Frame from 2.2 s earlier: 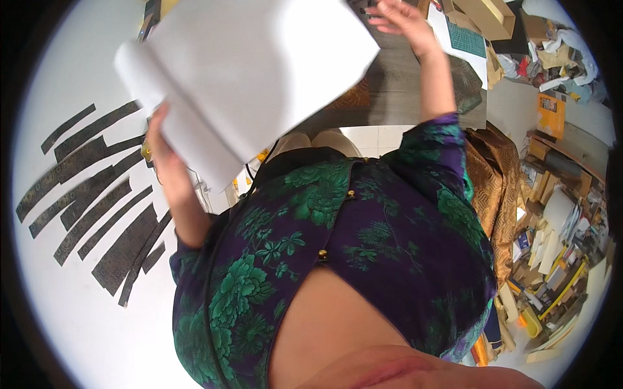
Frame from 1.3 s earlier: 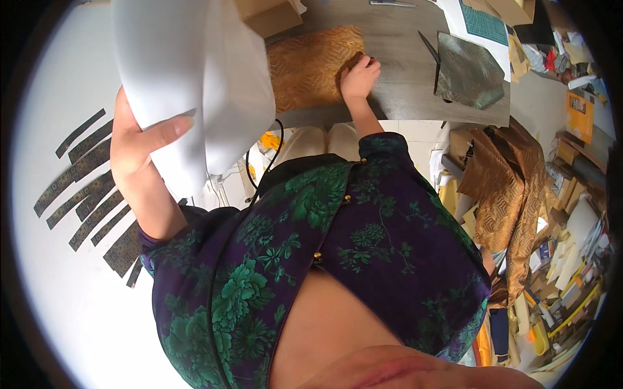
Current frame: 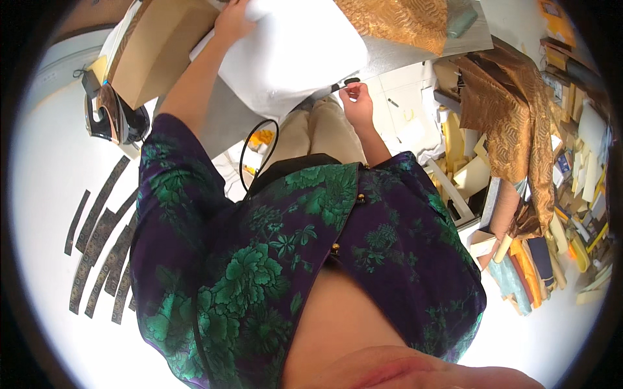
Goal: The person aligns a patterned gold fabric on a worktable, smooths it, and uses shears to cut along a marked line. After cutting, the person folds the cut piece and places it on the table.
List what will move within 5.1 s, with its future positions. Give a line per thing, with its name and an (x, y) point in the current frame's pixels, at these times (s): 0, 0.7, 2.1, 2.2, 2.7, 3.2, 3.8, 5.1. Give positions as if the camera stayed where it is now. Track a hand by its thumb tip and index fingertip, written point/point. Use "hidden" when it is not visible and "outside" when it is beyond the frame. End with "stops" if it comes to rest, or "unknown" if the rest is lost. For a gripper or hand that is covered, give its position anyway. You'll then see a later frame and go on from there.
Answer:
left hand: (260, 17)/outside (267, 76)/(266, 68) (285, 162)/(290, 166) (285, 158)/(290, 161) (276, 147)/(280, 151) (259, 135)/(256, 134) (268, 178)/(269, 172) (245, 175)/(244, 175)
right hand: (341, 91)/(350, 87) (320, 84)/(310, 79) (370, 158)/(380, 161) (368, 157)/(377, 160) (362, 138)/(368, 142) (344, 100)/(349, 98) (364, 156)/(361, 153) (306, 128)/(307, 122)

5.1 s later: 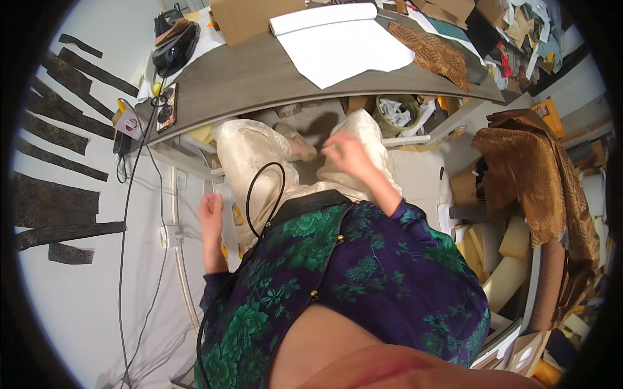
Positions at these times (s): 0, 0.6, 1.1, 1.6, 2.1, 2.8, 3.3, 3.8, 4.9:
roll of white interfacing: (336, 41) (336, 41) (341, 38) (335, 41) (317, 55) (322, 57) (319, 56) (296, 60) (322, 38)
patterned gold fabric piece: (433, 53) (433, 53) (433, 53) (433, 53) (433, 53) (433, 53) (433, 53) (433, 53) (418, 56)
brown cardboard box: (251, 17) (251, 17) (251, 17) (251, 17) (251, 17) outside (256, 6) (250, 5) (250, 5)
left hand: (224, 200)/(223, 200) (252, 219)/(253, 219) (324, 86)/(326, 65) (297, 81)/(301, 61) (211, 4)/(204, 5) outside (226, 1)/outside (230, 13)/(226, 5) (320, 57)/(325, 44)
right hand: (328, 154)/(331, 149) (391, 210)/(385, 207) (348, 81)/(346, 65) (381, 35)/(378, 35) (318, 32)/(318, 23) (322, 35)/(322, 25) (326, 46)/(317, 25) (289, 49)/(283, 30) (438, 58)/(442, 56)

